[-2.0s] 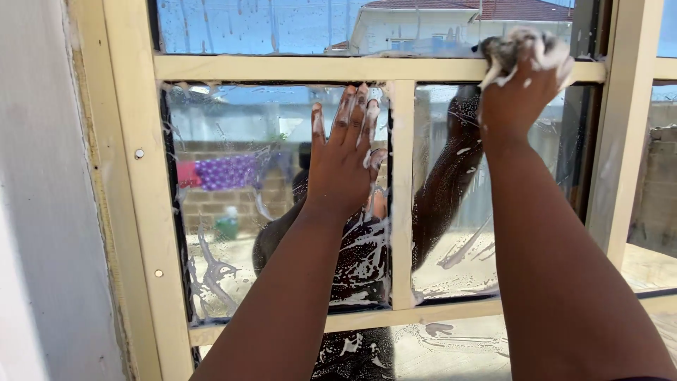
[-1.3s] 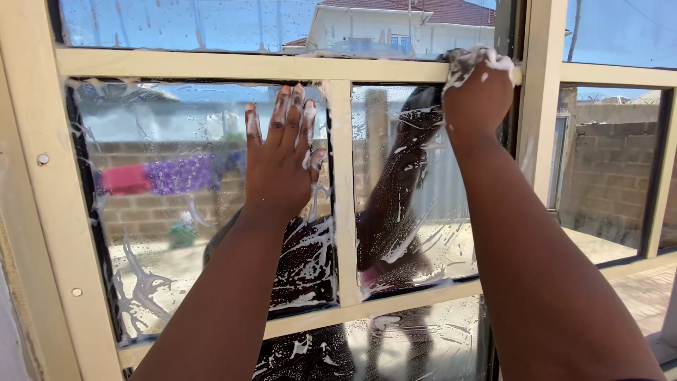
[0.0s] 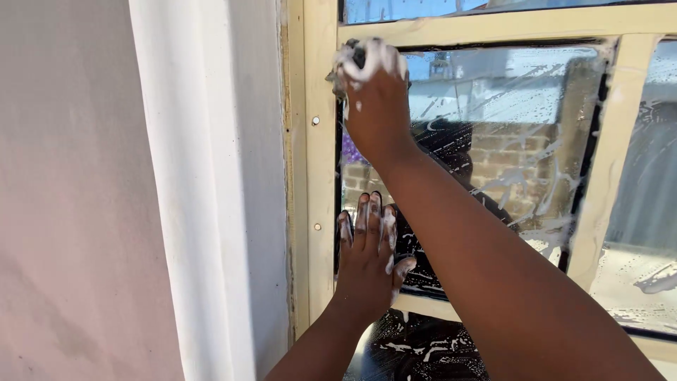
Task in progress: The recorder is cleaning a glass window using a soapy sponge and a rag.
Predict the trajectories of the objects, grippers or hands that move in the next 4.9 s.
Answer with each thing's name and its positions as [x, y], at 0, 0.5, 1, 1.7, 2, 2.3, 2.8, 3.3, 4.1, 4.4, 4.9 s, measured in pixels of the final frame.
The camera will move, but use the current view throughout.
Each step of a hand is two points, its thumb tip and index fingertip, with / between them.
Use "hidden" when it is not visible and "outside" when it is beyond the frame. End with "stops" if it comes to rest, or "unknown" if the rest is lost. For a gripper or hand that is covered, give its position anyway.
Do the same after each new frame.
dark soapy sponge: [360, 66] [353, 123] [328, 206] [461, 249] outside [652, 271] outside outside outside outside outside
left hand: [410, 256]/[386, 208] [376, 305]/[364, 261] [359, 308]/[356, 281] [376, 311]/[377, 276] [415, 315]/[411, 277] [398, 350]/[410, 321] outside outside outside outside outside
right hand: [353, 73]/[361, 57] [351, 152]/[337, 133] [335, 223]/[320, 205] [461, 252]/[454, 238] outside [649, 277]/[667, 257] outside outside outside outside outside

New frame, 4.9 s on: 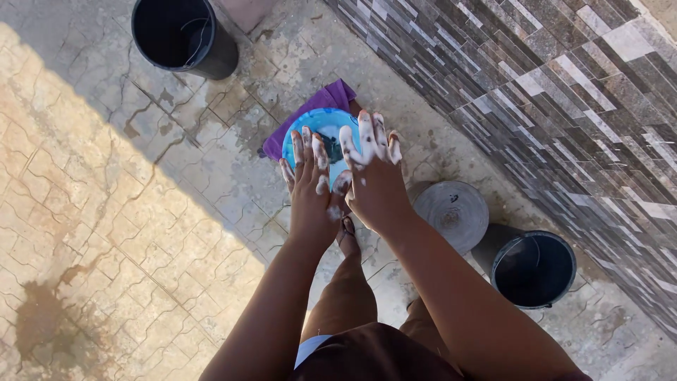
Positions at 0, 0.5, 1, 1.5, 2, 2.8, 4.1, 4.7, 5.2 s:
grey-beige rag: hidden hidden hidden hidden [451, 210] [464, 265] [464, 249] [479, 258] [484, 252]
left hand: [342, 175]/[318, 135] [496, 198]/[490, 150] [569, 254]/[561, 217] [464, 258]/[463, 249] [447, 237]/[448, 232] [455, 237]/[464, 238] [445, 233]/[457, 235] [461, 238]/[470, 241] [493, 264]/[500, 261]
right hand: [347, 174]/[345, 129] [494, 201]/[538, 158] [574, 257]/[606, 233] [464, 258]/[464, 249] [451, 217]/[453, 214] [482, 270]/[486, 267] [474, 263]/[473, 263] [510, 263]/[504, 262] [498, 226]/[480, 227]

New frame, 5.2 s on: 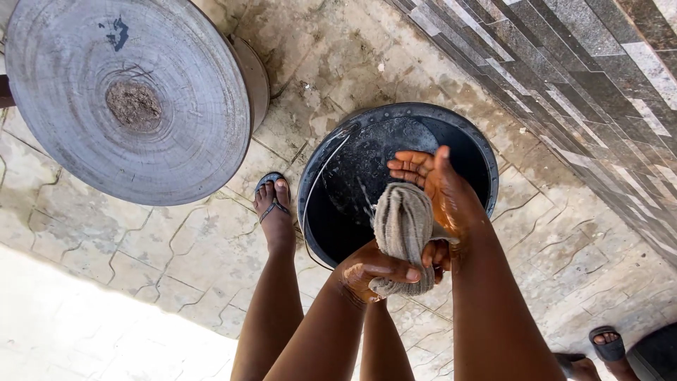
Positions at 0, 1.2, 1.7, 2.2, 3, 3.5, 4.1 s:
grey-beige rag: [404, 235] [431, 233] outside [444, 344] hidden hidden hidden
left hand: [419, 278]/[444, 256] [450, 270]/[445, 269] outside [502, 350]/[472, 319] unknown
right hand: [432, 155]/[401, 166] [487, 166]/[409, 140] [628, 360]/[531, 340] [497, 317]/[475, 318] unknown

